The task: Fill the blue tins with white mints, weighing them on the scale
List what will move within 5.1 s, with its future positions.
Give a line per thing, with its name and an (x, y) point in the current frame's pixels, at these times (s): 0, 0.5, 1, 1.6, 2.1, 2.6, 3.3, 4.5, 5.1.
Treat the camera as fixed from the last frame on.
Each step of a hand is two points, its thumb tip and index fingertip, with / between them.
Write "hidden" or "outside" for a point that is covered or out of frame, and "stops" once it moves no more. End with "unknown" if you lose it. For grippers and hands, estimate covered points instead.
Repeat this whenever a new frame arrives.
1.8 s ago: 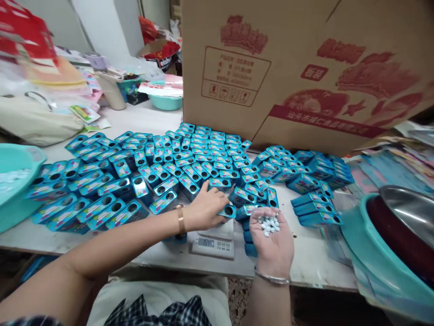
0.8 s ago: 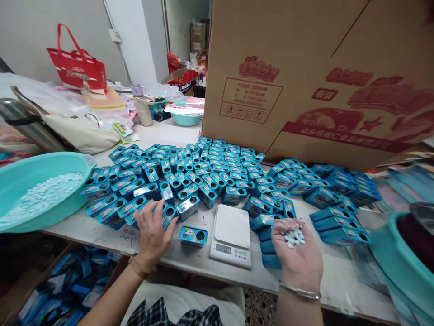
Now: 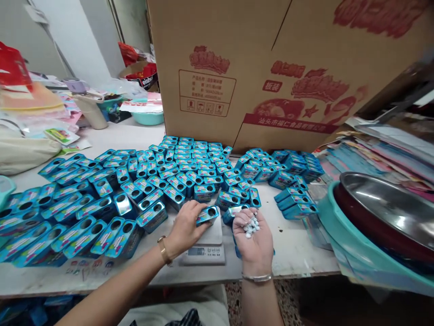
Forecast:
handful of white mints: (251, 225) (244, 214) (236, 206) (236, 214) (224, 219) (226, 218) (247, 217) (232, 207) (233, 207)
blue mint tin: (207, 216) (204, 214) (204, 214) (202, 217) (221, 207) (225, 210) (205, 214) (199, 210) (211, 208)
left hand: (211, 223)/(210, 206) (174, 224)/(147, 192) (201, 225)/(194, 194) (205, 221)/(201, 210) (213, 211)/(233, 195) (216, 215)/(234, 194) (202, 224)/(197, 199) (196, 220)/(198, 204) (216, 214)/(221, 207)
right hand: (253, 210)/(256, 215) (249, 200)/(249, 203) (242, 191)/(240, 194) (245, 201)/(243, 203) (229, 205)/(229, 204) (231, 206)/(231, 205) (251, 205)/(251, 205) (241, 193)/(238, 195) (242, 193)/(239, 195)

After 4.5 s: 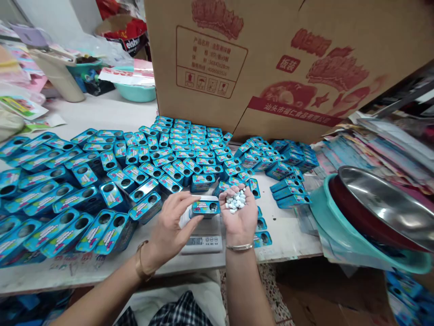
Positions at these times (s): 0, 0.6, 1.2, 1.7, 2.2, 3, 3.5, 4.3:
handful of white mints: (236, 201) (237, 201) (237, 199) (234, 197) (235, 196) (237, 197) (241, 204) (238, 213)
blue mint tin: (205, 208) (219, 207) (219, 207) (219, 207) (219, 207) hidden hidden (228, 198)
left hand: (198, 216)/(201, 199) (220, 209)/(226, 202) (232, 210)/(236, 204) (224, 207)/(231, 205) (223, 207)/(232, 206) (235, 208)/(232, 206) (231, 200)/(236, 196) (226, 208)/(230, 194)
right hand: (245, 186)/(243, 189) (247, 186)/(245, 189) (247, 185)/(244, 187) (243, 184)/(241, 186) (244, 183)/(241, 186) (243, 184)/(243, 186) (246, 190)/(249, 192) (244, 203)/(246, 202)

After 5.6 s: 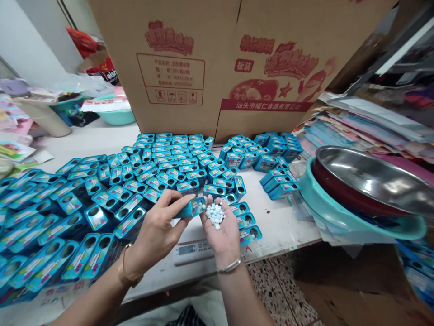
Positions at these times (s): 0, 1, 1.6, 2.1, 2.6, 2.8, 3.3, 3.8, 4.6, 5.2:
handful of white mints: (215, 215) (245, 215) (242, 215) (245, 221) (284, 228) (309, 242) (317, 253) (322, 257) (329, 276) (316, 265)
blue mint tin: (192, 207) (185, 214) (185, 214) (167, 231) (153, 223) (148, 220) stops
blue mint tin: (279, 182) (279, 182) (279, 182) (279, 182) (279, 182) (279, 182) (285, 180) (278, 204) (287, 212) (189, 196)
blue mint tin: (283, 190) (283, 190) (283, 190) (283, 190) (283, 190) (283, 190) (288, 187) (278, 215) (288, 225) (195, 229)
blue mint tin: (274, 176) (274, 176) (274, 176) (274, 176) (274, 176) (274, 176) (282, 169) (273, 192) (272, 197) (271, 199)
left hand: (189, 216)/(196, 198) (166, 222)/(153, 198) (186, 218)/(180, 191) (170, 234)/(174, 218) (185, 213)/(174, 186) (257, 201)/(258, 172) (291, 194)/(295, 170) (271, 219)/(294, 205) (287, 224)/(302, 218) (195, 240)/(204, 218)
right hand: (220, 201)/(219, 200) (247, 200)/(249, 201) (242, 200)/(247, 202) (245, 206)/(250, 208) (288, 214)/(292, 216) (312, 229)/(318, 232) (324, 240)/(322, 242) (328, 242)/(327, 245) (339, 259)/(341, 263) (318, 247)/(327, 253)

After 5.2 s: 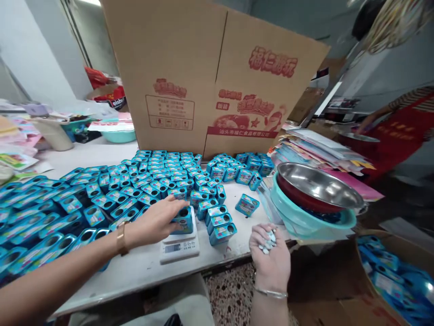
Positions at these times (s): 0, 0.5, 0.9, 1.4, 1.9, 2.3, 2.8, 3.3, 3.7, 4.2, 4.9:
handful of white mints: (269, 242) (246, 235) (218, 215) (206, 200) (204, 198) (203, 206) (196, 207) (202, 207) (213, 209) (216, 208) (250, 223)
blue mint tin: (178, 195) (179, 210) (179, 210) (179, 210) (179, 208) (175, 196) (183, 193) (180, 193) (178, 207) (173, 203) (180, 205)
blue mint tin: (181, 218) (170, 226) (134, 260) (137, 258) (134, 256) stops
left hand: (181, 224)/(189, 208) (166, 229)/(178, 216) (125, 268)/(140, 249) (132, 268)/(148, 242) (174, 214)/(176, 196) (170, 199)/(176, 192) (178, 196)/(189, 187) (179, 197)/(180, 187) (177, 215)/(178, 198) (155, 201)/(156, 185) (184, 211)/(187, 191)
right hand: (270, 228)/(275, 231) (247, 220)/(250, 222) (219, 203)/(221, 205) (206, 189)/(207, 191) (206, 187)/(207, 189) (210, 198)/(208, 196) (202, 197)/(201, 195) (208, 198)/(207, 196) (218, 200)/(218, 198) (218, 198)/(218, 196) (253, 211)/(255, 209)

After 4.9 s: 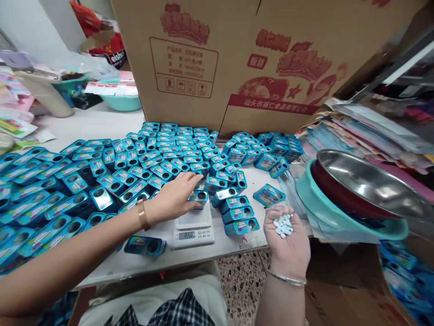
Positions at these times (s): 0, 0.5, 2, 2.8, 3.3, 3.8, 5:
handful of white mints: (283, 225) (236, 211) (253, 211) (294, 230) (302, 234) (305, 235) (236, 203)
blue mint tin: (197, 197) (194, 197) (193, 198) (196, 196) (263, 160) (252, 156) (249, 155)
left hand: (202, 203)/(205, 179) (189, 202)/(192, 191) (187, 195)/(180, 162) (198, 199)/(197, 190) (266, 163)/(267, 153) (252, 159)/(262, 154) (192, 205)/(186, 161)
right hand: (287, 212)/(292, 211) (242, 201)/(243, 199) (258, 202)/(260, 201) (301, 223)/(308, 221) (310, 228)/(315, 227) (310, 227)/(321, 226) (242, 190)/(242, 190)

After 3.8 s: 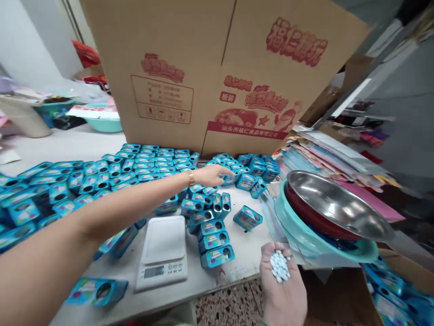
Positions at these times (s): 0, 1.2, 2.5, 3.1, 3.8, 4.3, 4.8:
handful of white mints: (279, 265) (206, 231) (182, 216) (186, 216) (191, 218) (203, 219) (210, 222)
blue mint tin: (96, 292) (96, 292) (168, 231) (162, 230) (156, 229) stops
left hand: (224, 182)/(235, 177) (156, 236)/(152, 186) (169, 238)/(168, 215) (167, 241)/(166, 217) (152, 230)/(154, 231) (169, 227)/(170, 228) (115, 222)/(118, 215)
right hand: (284, 255)/(293, 254) (212, 216)/(211, 216) (194, 199)/(190, 202) (195, 199)/(192, 204) (196, 203)/(195, 207) (208, 206)/(208, 210) (214, 208)/(216, 213)

